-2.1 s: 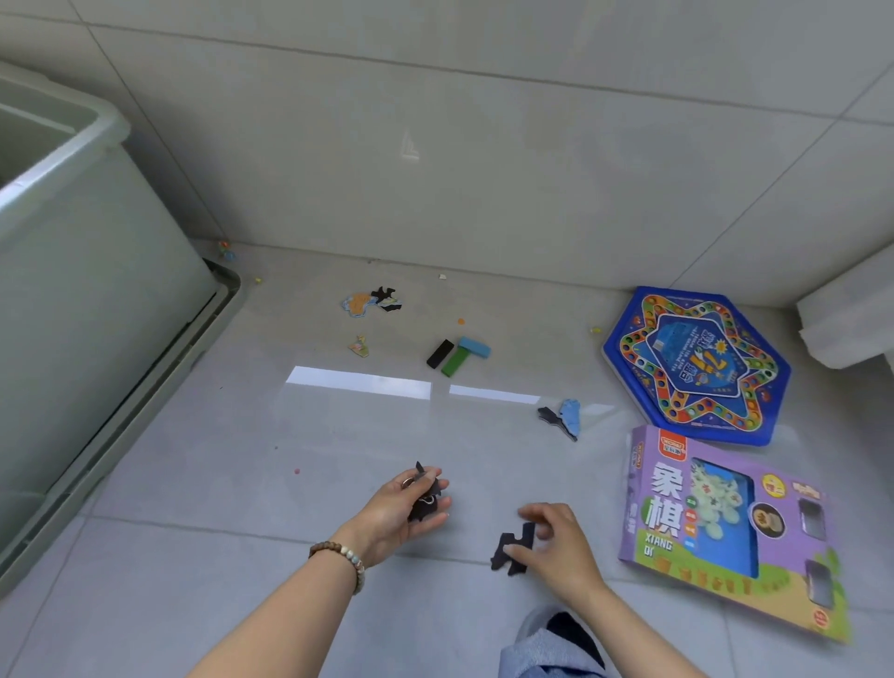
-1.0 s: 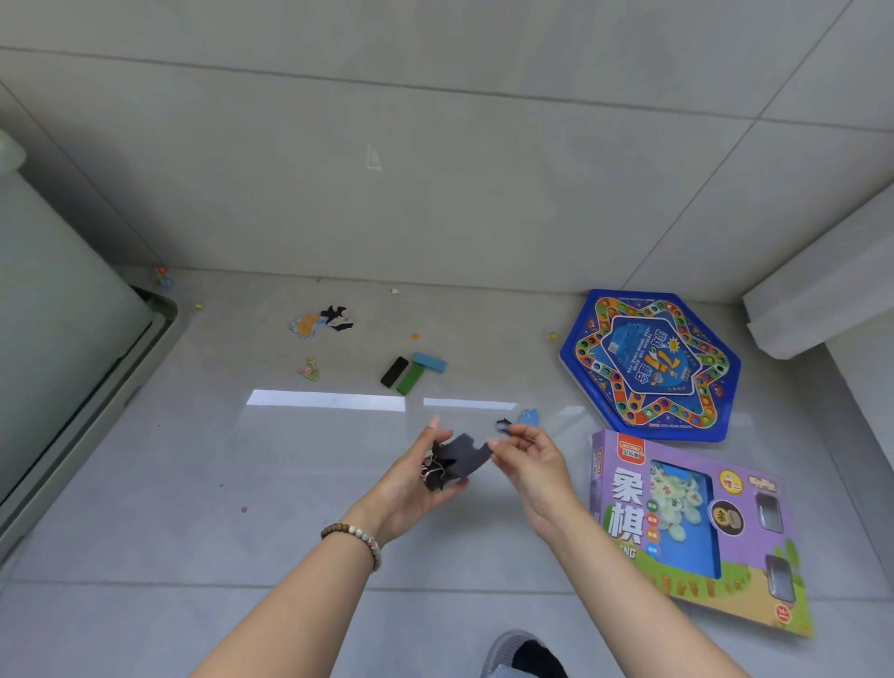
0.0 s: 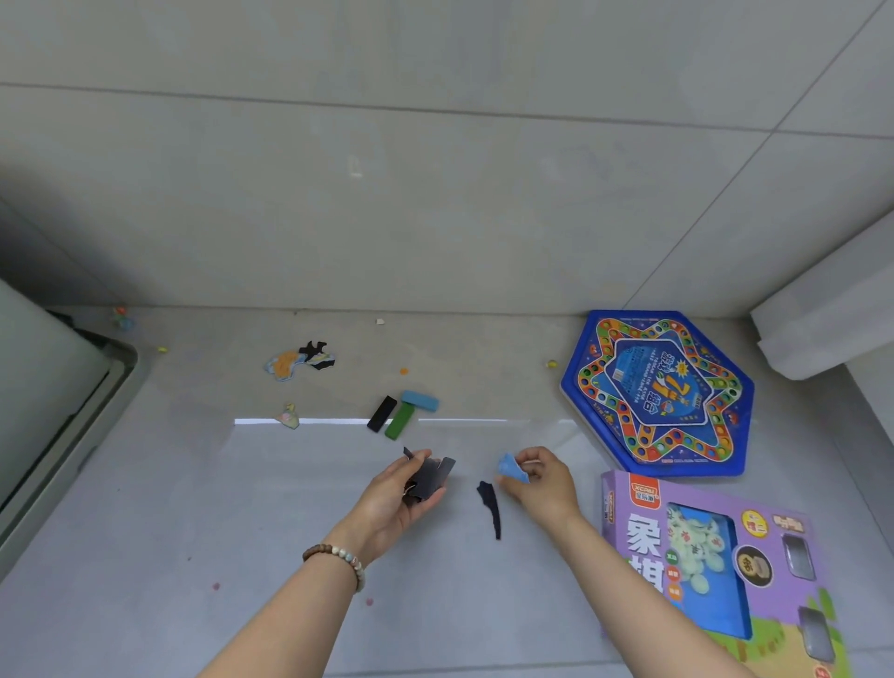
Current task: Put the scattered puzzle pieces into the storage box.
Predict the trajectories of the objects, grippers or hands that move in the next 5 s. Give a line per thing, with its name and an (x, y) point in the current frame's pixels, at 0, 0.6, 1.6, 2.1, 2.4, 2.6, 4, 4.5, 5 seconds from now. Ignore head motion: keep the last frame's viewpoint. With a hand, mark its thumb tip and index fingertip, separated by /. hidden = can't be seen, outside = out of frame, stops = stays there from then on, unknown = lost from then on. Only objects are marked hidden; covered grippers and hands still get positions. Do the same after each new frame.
bunch of dark puzzle pieces: (423, 479) (413, 485) (302, 447) (282, 453) (152, 410) outside hidden hidden hidden
light blue puzzle piece: (513, 468) (408, 480) (297, 448) (278, 455) (140, 411) outside hidden hidden hidden
bunch of black, green and blue blocks: (401, 414) (401, 414) (391, 400) (380, 413) (261, 342) outside hidden hidden hidden
yellow marble: (550, 363) (550, 363) (550, 363) (550, 363) (550, 363) hidden hidden (539, 332) (47, 267)
left hand: (425, 455)/(436, 452) (422, 474)/(425, 461) (305, 424)/(317, 427) (283, 429)/(298, 432) (154, 376)/(172, 383) outside (326, 348)/(308, 329) (357, 383)/(333, 358) (290, 430)/(301, 403)
right hand: (498, 477)/(513, 463) (481, 511)/(481, 490) (360, 404)/(407, 385) (373, 409)/(389, 395) (254, 332)/(252, 324) outside (546, 358)/(552, 339) (559, 362)/(543, 354) (466, 369)/(458, 352)

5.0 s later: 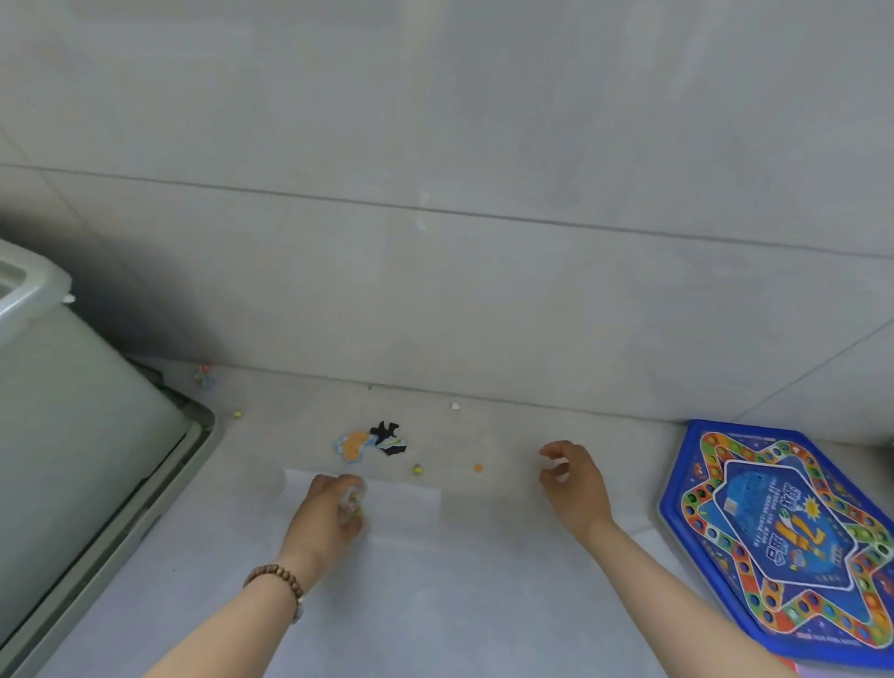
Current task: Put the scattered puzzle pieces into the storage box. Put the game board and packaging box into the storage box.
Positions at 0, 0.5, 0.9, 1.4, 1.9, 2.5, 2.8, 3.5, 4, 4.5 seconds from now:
small green and pink puzzle piece: (352, 502) (317, 475) (309, 471) hidden hidden (321, 484) (19, 362) hidden hidden hidden
orange and blue puzzle piece: (353, 445) (353, 445) (353, 445) (351, 442) (351, 459) (345, 492) (82, 400) hidden hidden hidden
black jagged puzzle pieces: (387, 438) (387, 438) (387, 438) (390, 433) (379, 432) (356, 459) (144, 350) hidden hidden hidden
left hand: (352, 523)/(367, 494) (316, 482)/(321, 465) (323, 477)/(313, 454) (354, 453)/(344, 433) (350, 464)/(336, 455) (335, 496)/(335, 492) (76, 368)/(85, 387) outside outside/(752, 476) (852, 541)/(712, 461)
right hand: (547, 475)/(540, 455) (511, 492)/(491, 473) (398, 448)/(403, 421) (388, 450)/(382, 428) (373, 440)/(379, 445) (346, 462)/(357, 457) (123, 352)/(139, 344) (367, 338)/(394, 328) outside outside

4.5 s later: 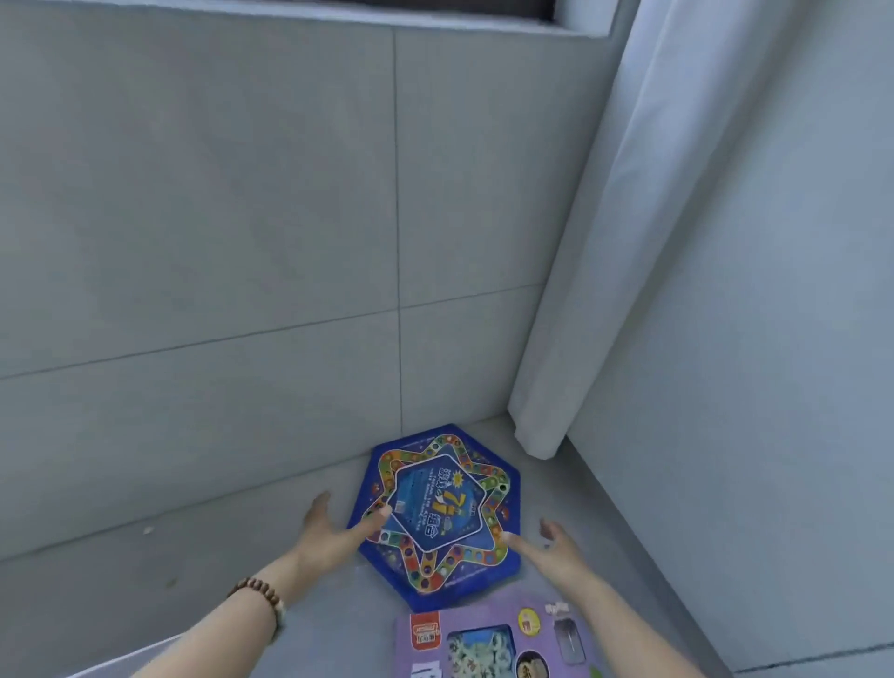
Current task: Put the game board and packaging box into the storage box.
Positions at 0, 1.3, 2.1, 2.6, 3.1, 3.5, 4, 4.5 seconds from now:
blue hexagonal game board: (439, 509) outside outside outside stops
purple xiangqi game box: (492, 643) (492, 643) (492, 643) (492, 643) (492, 643) outside (415, 571) outside
right hand: (495, 533)/(536, 518) outside unknown

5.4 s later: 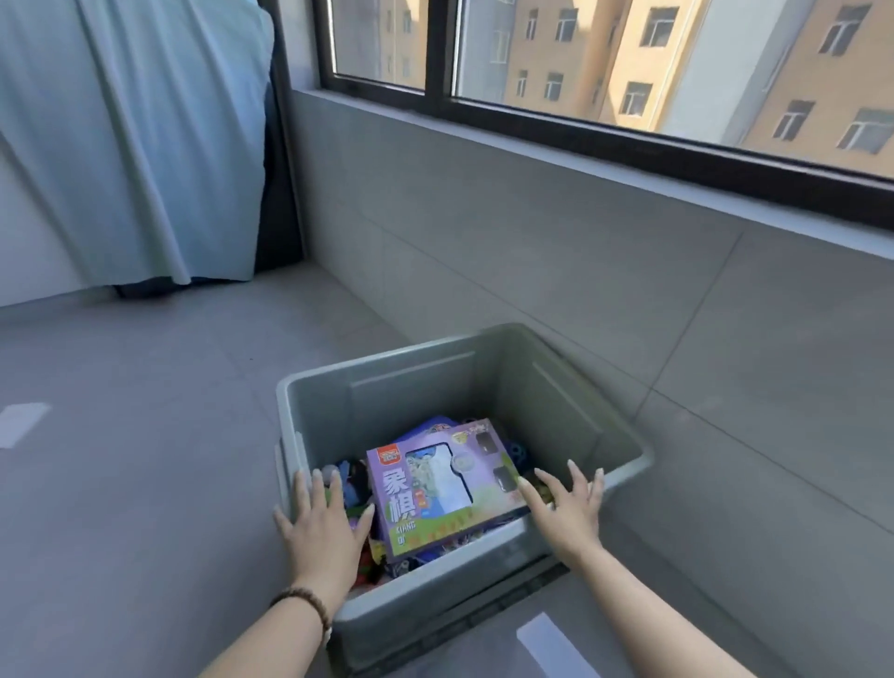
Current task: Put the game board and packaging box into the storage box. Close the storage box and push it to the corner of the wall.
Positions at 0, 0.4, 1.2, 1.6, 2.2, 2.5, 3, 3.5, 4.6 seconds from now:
gray-green storage box: (454, 489) (423, 487) (354, 472) stops
left hand: (372, 495)/(332, 460) (309, 498)/(264, 454) (302, 473)/(258, 438) (566, 504)/(559, 469) (565, 508)/(563, 489) (580, 508)/(583, 495) (554, 481)/(550, 475) (550, 471)/(544, 468) (587, 497)/(584, 495)
right hand: (519, 482)/(533, 467) (457, 495)/(483, 471) (434, 496)/(450, 453) (635, 557)/(650, 537) (599, 555)/(601, 543) (601, 546)/(603, 537) (612, 512)/(616, 511) (609, 520)/(611, 515) (623, 517)/(620, 522)

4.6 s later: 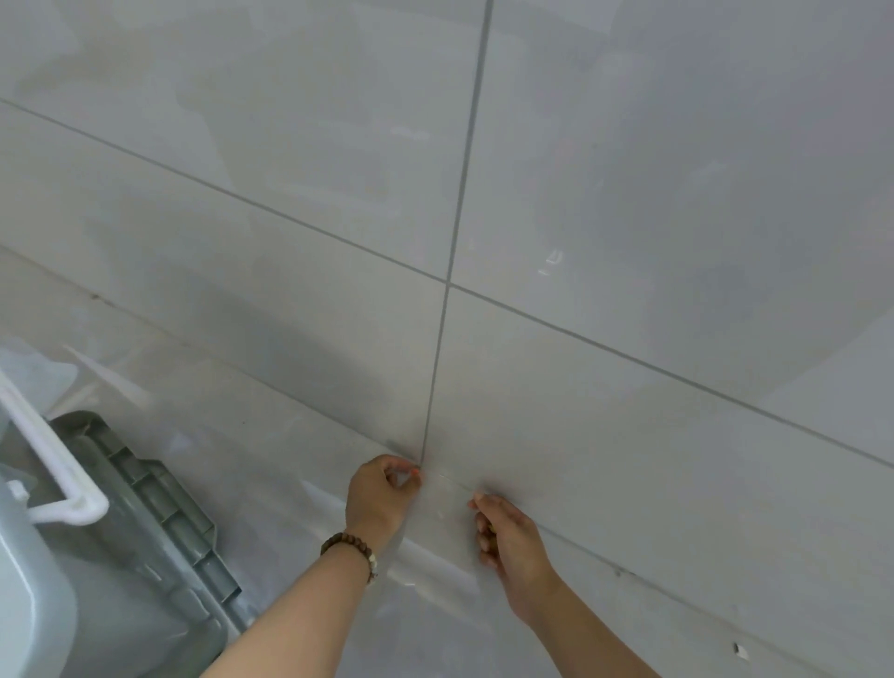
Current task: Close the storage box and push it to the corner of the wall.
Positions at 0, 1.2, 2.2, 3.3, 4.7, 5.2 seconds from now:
gray-green storage box: (49, 587) (49, 587) (200, 571) outside outside outside
right hand: (474, 497)/(469, 513) outside outside unknown

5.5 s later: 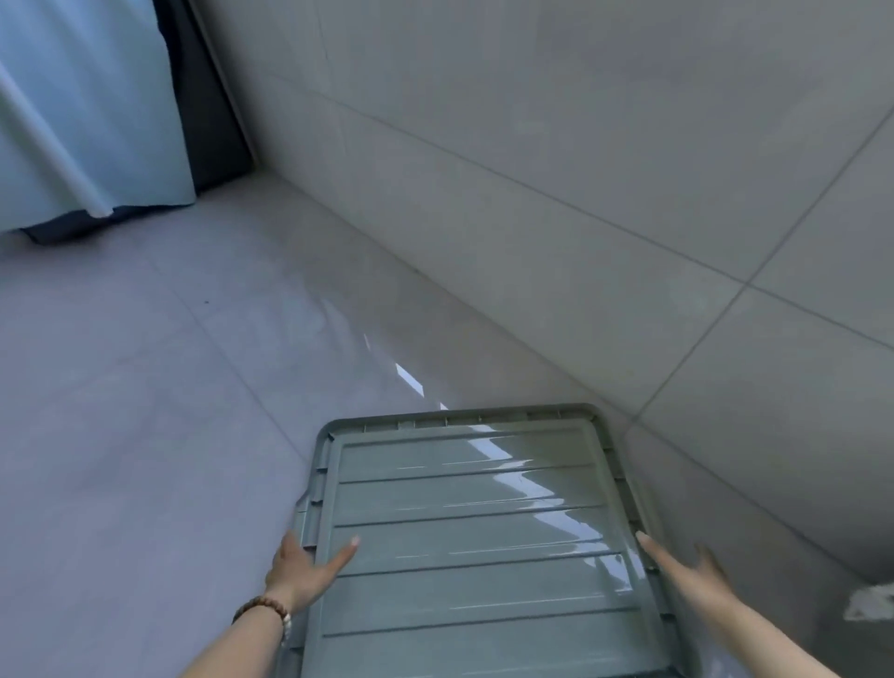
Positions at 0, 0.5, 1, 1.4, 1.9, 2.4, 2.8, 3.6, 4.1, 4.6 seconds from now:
gray-green ribbed box lid: (478, 559) (479, 552) (587, 399) hidden hidden hidden hidden outside outside outside
left hand: (360, 537)/(285, 527) (339, 487)/(281, 509) (199, 231)/(212, 310) unknown
right hand: (634, 522)/(687, 540) (629, 509)/(663, 529) outside unknown

